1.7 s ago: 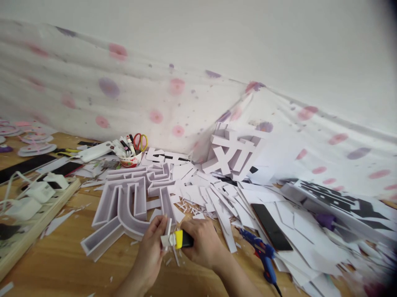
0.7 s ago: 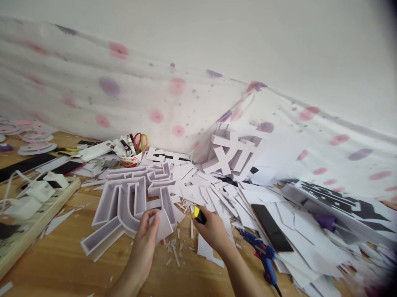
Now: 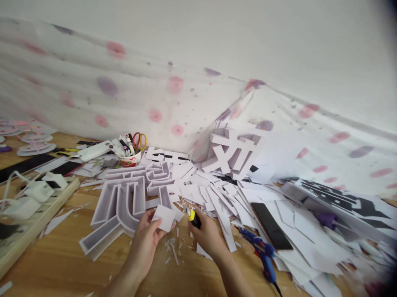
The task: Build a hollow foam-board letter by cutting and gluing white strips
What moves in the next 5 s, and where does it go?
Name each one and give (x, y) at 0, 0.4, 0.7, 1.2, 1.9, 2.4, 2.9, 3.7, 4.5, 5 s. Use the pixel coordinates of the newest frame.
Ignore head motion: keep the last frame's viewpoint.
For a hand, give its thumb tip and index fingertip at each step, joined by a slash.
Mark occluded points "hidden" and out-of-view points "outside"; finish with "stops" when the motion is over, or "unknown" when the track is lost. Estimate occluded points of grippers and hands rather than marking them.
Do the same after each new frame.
yellow and black utility knife: (197, 222) (212, 224) (213, 226) (215, 228) (220, 231) stops
small white foam-board piece: (164, 218) (149, 185) (152, 189) (153, 189) (154, 191) stops
blue hot glue gun: (261, 248) (261, 248) (261, 248) (261, 248) (261, 248) (261, 248) (261, 248) (261, 248) (261, 248) (261, 239)
left hand: (163, 214)/(159, 210) (147, 184)/(145, 179) (148, 190)/(151, 186) (148, 190)/(155, 184) (149, 191)/(157, 185) (149, 194)/(152, 199) (150, 193)/(151, 199) (148, 193)/(151, 200) (151, 193)/(150, 199) (158, 187)/(155, 190)
right hand: (192, 222)/(190, 219) (208, 224)/(207, 219) (207, 224)/(207, 220) (206, 224)/(207, 219) (160, 206)/(162, 197) (162, 207)/(163, 199) (161, 207)/(162, 199) (163, 207)/(166, 196) (263, 255)/(277, 253) (251, 237)/(251, 241)

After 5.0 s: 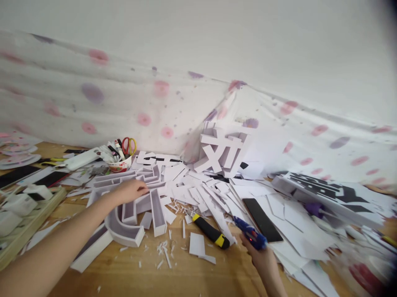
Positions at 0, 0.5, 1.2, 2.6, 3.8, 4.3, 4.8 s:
small white foam-board piece: (145, 196) (141, 179) (153, 201) (154, 204) (157, 195) stops
blue hot glue gun: (251, 234) (196, 194) (187, 205) (188, 204) (190, 202) hidden hidden
left hand: (148, 191)/(145, 195) (138, 179)/(138, 179) (149, 203)/(151, 197) (152, 204)/(152, 198) (147, 201)/(148, 196) stops
right hand: (242, 233)/(243, 237) (190, 198)/(188, 206) (183, 210)/(182, 223) (183, 208)/(187, 219) (186, 205)/(184, 214) unknown

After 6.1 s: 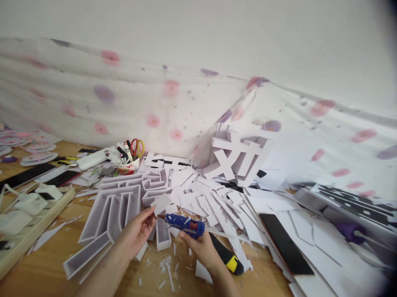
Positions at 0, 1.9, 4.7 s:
small white foam-board piece: hidden (164, 207) (138, 199)
blue hot glue gun: (186, 225) (197, 218) (260, 255)
right hand: (180, 233)/(176, 225) (192, 221)/(191, 231) unknown

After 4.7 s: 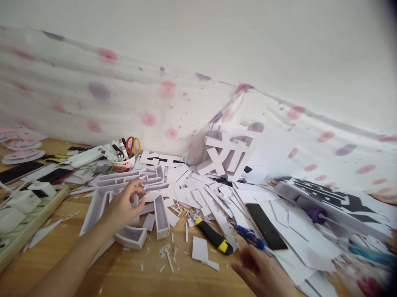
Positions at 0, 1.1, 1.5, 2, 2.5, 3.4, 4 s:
small white foam-board piece: (139, 192) (144, 193) (143, 195) (142, 199) (142, 204) hidden hidden
hollow white foam-board letter: (130, 216) (122, 204) (123, 204) (127, 203) (128, 204) (124, 204) (122, 196)
left hand: (143, 199)/(144, 182) (135, 217)/(134, 198) (131, 220)/(132, 202) (131, 219)/(131, 203) (131, 219)/(131, 202) (126, 190)/(127, 184) (128, 180)/(125, 173)

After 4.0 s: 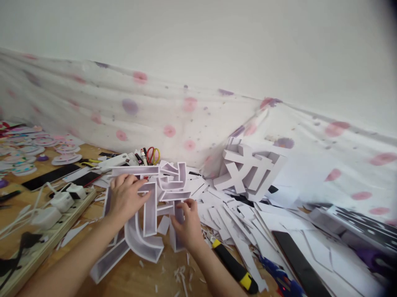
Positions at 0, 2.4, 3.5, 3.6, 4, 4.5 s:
hollow white foam-board letter: (146, 210) (149, 207) (148, 225) stops
left hand: (148, 190)/(146, 183) (148, 187)/(146, 181) (151, 205)/(149, 199) stops

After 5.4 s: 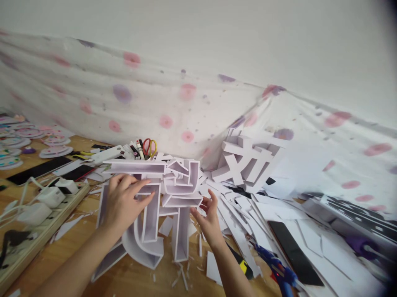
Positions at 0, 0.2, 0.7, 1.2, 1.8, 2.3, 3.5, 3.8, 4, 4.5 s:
hollow white foam-board letter: (149, 210) (149, 210) (147, 210) (146, 210) (147, 220) (147, 220) (148, 218) (147, 212) (155, 201) (157, 206)
left hand: (152, 189)/(150, 182) (151, 189)/(149, 181) (148, 188)/(145, 180) (147, 187)/(145, 179) (147, 198)/(145, 192) (147, 198)/(146, 193) (147, 198)/(146, 192) (148, 188)/(146, 181) (154, 183)/(153, 176) (158, 187)/(156, 178)
right hand: (193, 206)/(208, 191) (192, 208)/(207, 191) (189, 211)/(202, 194) (188, 209)/(192, 201) (164, 214)/(163, 211) (162, 216)/(164, 216) (162, 216)/(164, 217) (179, 208)/(175, 203) (196, 207)/(198, 200) (196, 210)/(197, 205)

